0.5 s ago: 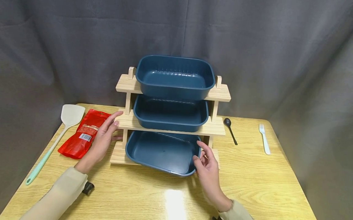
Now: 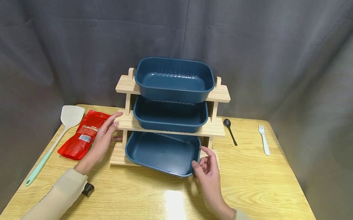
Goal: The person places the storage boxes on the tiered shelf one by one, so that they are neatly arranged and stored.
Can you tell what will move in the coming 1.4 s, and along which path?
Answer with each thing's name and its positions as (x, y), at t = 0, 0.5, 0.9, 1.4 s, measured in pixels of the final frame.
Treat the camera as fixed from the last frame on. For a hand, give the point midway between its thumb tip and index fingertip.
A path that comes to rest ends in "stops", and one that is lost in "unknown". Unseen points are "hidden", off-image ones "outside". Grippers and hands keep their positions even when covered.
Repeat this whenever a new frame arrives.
right hand: (196, 152) (193, 161) (195, 155) (196, 151)

